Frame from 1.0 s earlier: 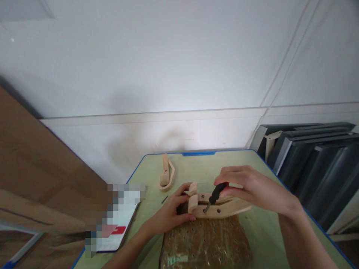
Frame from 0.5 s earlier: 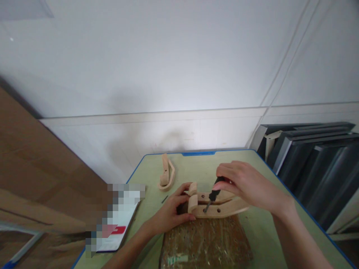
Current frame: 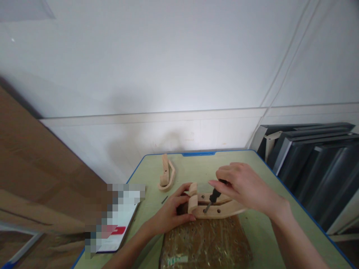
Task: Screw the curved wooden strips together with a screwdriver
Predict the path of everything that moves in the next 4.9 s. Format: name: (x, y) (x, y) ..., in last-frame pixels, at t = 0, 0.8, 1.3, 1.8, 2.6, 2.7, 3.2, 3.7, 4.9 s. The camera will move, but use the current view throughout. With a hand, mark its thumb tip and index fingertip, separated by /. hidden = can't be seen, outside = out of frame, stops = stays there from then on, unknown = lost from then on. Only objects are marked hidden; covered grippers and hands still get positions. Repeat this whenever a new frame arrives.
right hand: (212, 183)/(225, 189) (226, 190)/(215, 190) (224, 194)/(221, 192) (217, 186)/(228, 186) (219, 192)/(210, 192) (224, 192)/(210, 191) (226, 193)/(214, 192) (221, 192)/(220, 190) (224, 195)/(214, 196)

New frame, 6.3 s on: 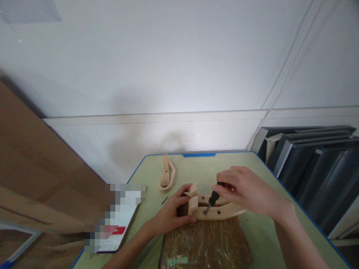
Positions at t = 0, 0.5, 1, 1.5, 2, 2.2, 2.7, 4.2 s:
right hand: (215, 187)/(227, 193) (220, 193)/(211, 192) (223, 196)/(213, 195) (221, 203)/(220, 201) (218, 197)/(215, 194) (218, 195)/(214, 193) (217, 195)/(213, 192) (214, 188)/(220, 189)

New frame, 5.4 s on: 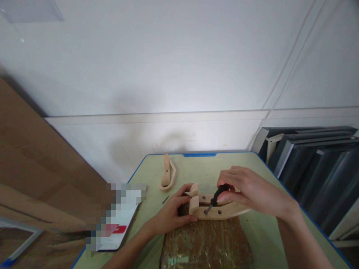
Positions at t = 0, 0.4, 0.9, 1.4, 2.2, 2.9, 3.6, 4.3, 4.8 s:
right hand: (218, 195)/(222, 192) (215, 193)/(213, 189) (222, 194)/(212, 191) (220, 194)/(216, 193) (215, 186)/(230, 189) (229, 199)/(216, 197) (223, 197)/(217, 194) (218, 190)/(232, 193) (217, 194)/(219, 192)

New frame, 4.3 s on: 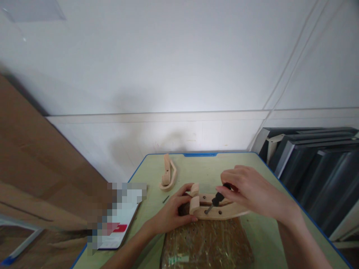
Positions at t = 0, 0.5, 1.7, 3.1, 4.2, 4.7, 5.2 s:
right hand: (219, 189)/(232, 193) (218, 194)/(219, 191) (250, 257)/(239, 240) (225, 199)/(223, 207) (234, 195)/(216, 193) (226, 193)/(224, 192) (219, 193)/(231, 196)

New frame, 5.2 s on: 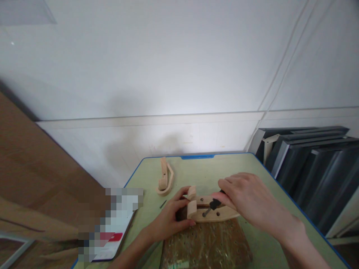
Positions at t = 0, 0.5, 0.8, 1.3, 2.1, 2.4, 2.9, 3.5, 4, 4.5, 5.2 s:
right hand: (215, 197)/(227, 199) (217, 209)/(208, 209) (225, 206)/(206, 205) (218, 200)/(224, 202) (214, 206)/(213, 207) (223, 206)/(202, 203) (220, 205)/(209, 201) (216, 201)/(224, 202) (213, 198)/(228, 204) (218, 204)/(210, 206) (218, 203)/(216, 199)

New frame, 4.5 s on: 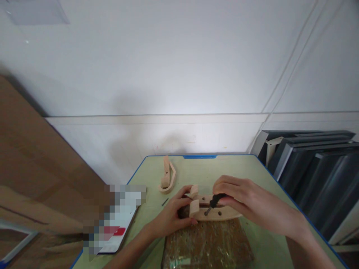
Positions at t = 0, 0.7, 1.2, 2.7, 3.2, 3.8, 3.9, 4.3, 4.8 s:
right hand: (222, 202)/(214, 204) (222, 201)/(220, 197) (219, 195)/(231, 202) (220, 199)/(208, 197) (219, 196)/(208, 195) (214, 191)/(226, 194) (211, 192)/(227, 195) (213, 189)/(204, 185) (214, 190)/(208, 186)

